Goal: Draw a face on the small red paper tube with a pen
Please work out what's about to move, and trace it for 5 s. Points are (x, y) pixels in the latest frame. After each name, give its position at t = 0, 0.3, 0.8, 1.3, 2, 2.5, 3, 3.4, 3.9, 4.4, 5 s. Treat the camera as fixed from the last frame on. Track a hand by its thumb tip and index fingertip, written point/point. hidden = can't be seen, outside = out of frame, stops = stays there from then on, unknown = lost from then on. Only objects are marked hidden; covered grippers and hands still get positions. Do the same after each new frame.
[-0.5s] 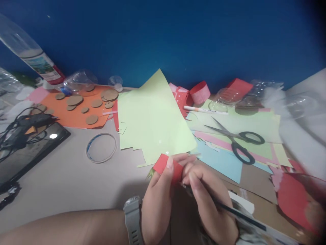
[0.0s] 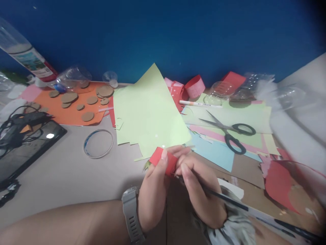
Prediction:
black and clear pen: (224, 198) (223, 202) (219, 197) (214, 196) (207, 194) (230, 181) (224, 182) (222, 183) (222, 184) (219, 185) (216, 187)
left hand: (176, 144)/(190, 149) (172, 143)/(187, 148) (163, 143)/(179, 147) (158, 145)/(172, 148) (161, 144)/(177, 149) (168, 145)/(179, 150) (166, 145)/(178, 149) (167, 145)/(179, 150) (167, 145)/(178, 150) stops

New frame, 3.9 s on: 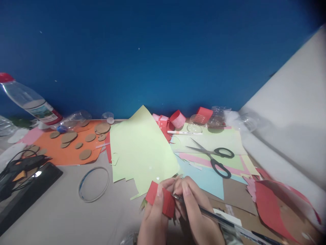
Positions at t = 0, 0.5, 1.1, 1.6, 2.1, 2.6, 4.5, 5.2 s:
black and clear pen: (214, 217) (213, 219) (212, 222) (212, 220) (209, 223) (212, 224) (206, 236) (207, 235)

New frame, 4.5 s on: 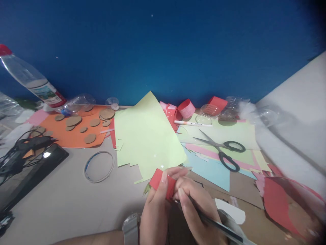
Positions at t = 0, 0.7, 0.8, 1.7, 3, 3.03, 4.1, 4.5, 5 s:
black and clear pen: (213, 223) (214, 223) (212, 226) (213, 225) (225, 206) (225, 209) (226, 211) stops
left hand: (166, 165)/(181, 171) (165, 166)/(184, 170) (164, 166)/(183, 170) (166, 166)/(184, 170) (166, 166)/(179, 166) (166, 166)/(179, 166) (163, 161)/(172, 164) (167, 162)/(176, 165) (168, 162)/(178, 165)
right hand: (179, 181)/(181, 206) (181, 184)/(185, 208) (179, 185)/(183, 209) (179, 186)/(182, 212) (190, 170)/(186, 193) (190, 170)/(186, 193) (185, 164)/(178, 188) (179, 166)/(177, 187) (180, 165)/(179, 187)

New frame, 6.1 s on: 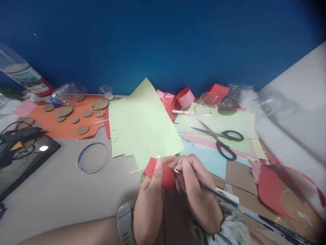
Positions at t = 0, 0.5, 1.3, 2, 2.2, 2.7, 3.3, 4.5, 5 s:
black and clear pen: (221, 196) (220, 196) (219, 201) (218, 198) (218, 197) (218, 198) (217, 199) (215, 199) (214, 203)
left hand: (160, 155)/(175, 159) (160, 154)/(177, 165) (160, 154)/(176, 160) (166, 156)/(178, 168) (163, 156)/(177, 167) (164, 156)/(177, 165) (161, 155)/(177, 166) (161, 157)/(179, 166) (162, 156)/(179, 162)
right hand: (178, 150)/(177, 176) (181, 151)/(178, 177) (181, 159)/(174, 179) (182, 160)/(178, 181) (181, 160)/(177, 182) (181, 162)/(178, 182) (181, 161)/(178, 183) (181, 165)/(177, 185) (178, 168)/(175, 188)

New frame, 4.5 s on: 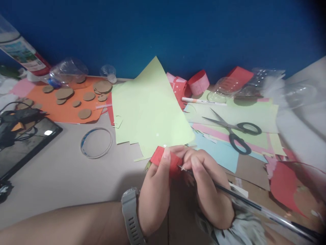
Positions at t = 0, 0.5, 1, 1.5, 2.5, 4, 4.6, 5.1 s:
black and clear pen: (230, 193) (229, 197) (228, 198) (227, 200) (224, 206) (239, 193) (244, 193) (243, 195)
left hand: (168, 146)/(186, 157) (168, 145)/(187, 153) (171, 144)/(191, 152) (170, 144)/(192, 152) (175, 140)/(191, 151) (171, 144)/(189, 156) (169, 145)/(181, 149) (174, 144)/(183, 148)
right hand: (192, 156)/(185, 176) (189, 158)/(183, 178) (188, 160)/(181, 180) (189, 160)/(183, 182) (179, 167)/(183, 188) (197, 151)/(189, 175) (199, 145)/(186, 168) (196, 146)/(187, 169)

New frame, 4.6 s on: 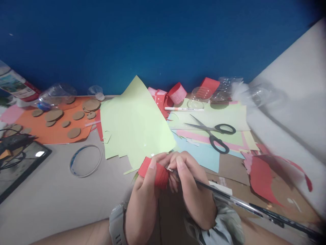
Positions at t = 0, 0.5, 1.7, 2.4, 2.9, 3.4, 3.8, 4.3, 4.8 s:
black and clear pen: (216, 192) (215, 193) (211, 195) (209, 199) (207, 197) (205, 200) (203, 209) (203, 206) (202, 212)
left hand: (156, 154)/(168, 156) (159, 153)/(169, 155) (157, 155)/(173, 159) (156, 154)/(173, 161) (156, 154)/(176, 160) (156, 154)/(177, 159) stops
right hand: (177, 152)/(170, 175) (174, 153)/(171, 176) (173, 160)/(169, 180) (173, 163)/(169, 185) (173, 163)/(171, 187) (171, 165)/(170, 188) (166, 171)/(168, 193) (165, 169)/(168, 192) (163, 175)/(168, 199)

